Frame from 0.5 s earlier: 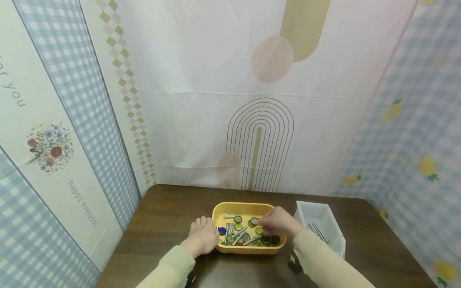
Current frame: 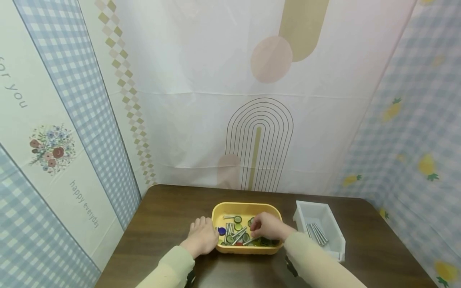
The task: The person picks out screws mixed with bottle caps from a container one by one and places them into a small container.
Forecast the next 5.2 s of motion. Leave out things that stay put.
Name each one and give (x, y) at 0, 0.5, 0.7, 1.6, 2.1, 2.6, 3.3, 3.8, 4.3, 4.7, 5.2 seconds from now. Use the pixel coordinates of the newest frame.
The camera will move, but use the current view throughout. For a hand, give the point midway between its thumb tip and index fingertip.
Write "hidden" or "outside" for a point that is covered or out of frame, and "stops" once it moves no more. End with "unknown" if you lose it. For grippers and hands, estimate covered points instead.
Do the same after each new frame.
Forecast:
long silver screw: (250, 241) (250, 241) (249, 240) (250, 222) (256, 219) (275, 212) (310, 209) (313, 224) (311, 234) stops
right hand: (253, 233) (254, 237) (254, 238) (252, 225) (255, 221) (276, 212) (313, 209) (318, 227) (321, 234) stops

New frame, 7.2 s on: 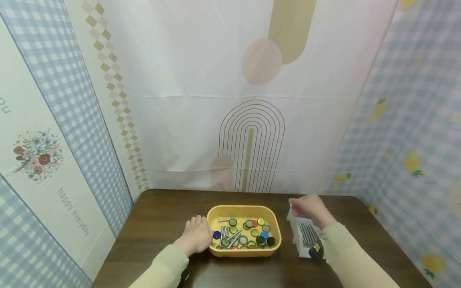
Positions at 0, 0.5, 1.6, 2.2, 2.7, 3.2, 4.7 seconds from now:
long silver screw: (235, 240) (235, 240) (234, 240) (234, 241) (239, 235) (243, 232) (266, 216)
right hand: (292, 205) (251, 221) (238, 236) (237, 237) (243, 226) (248, 226) (267, 210)

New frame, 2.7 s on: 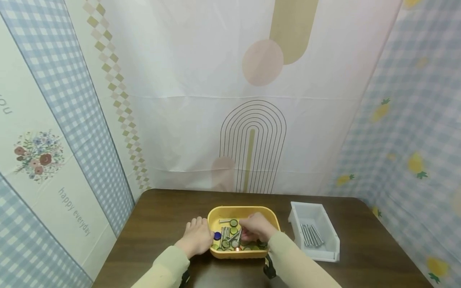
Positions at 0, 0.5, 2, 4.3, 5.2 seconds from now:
long silver screw: (240, 236) (244, 233) (267, 217) hidden hidden
right hand: (244, 227) (249, 228) (267, 212) unknown

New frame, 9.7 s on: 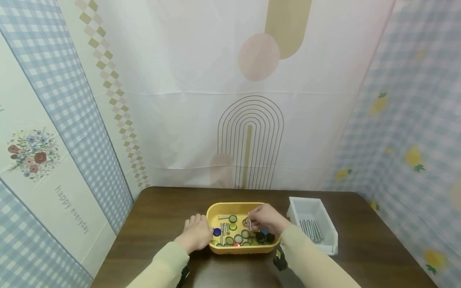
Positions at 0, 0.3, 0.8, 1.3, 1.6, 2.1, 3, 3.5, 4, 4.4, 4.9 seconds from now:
long silver screw: (250, 222) (259, 216) (287, 206) (304, 207) (309, 219) (304, 229) (302, 230) hidden hidden hidden hidden
right hand: (249, 216) (258, 212) (285, 201) (305, 203) (312, 216) (310, 225) (308, 217) (262, 202) (233, 226) (231, 229) (230, 229)

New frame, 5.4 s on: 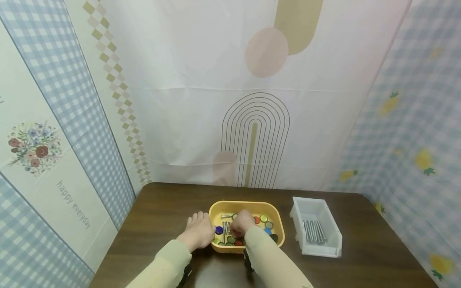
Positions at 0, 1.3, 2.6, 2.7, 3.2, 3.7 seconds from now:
long silver screw: (231, 228) (252, 217) (307, 221) (306, 225) hidden hidden
right hand: (233, 228) (253, 215) (311, 222) (312, 225) (311, 232) (311, 233)

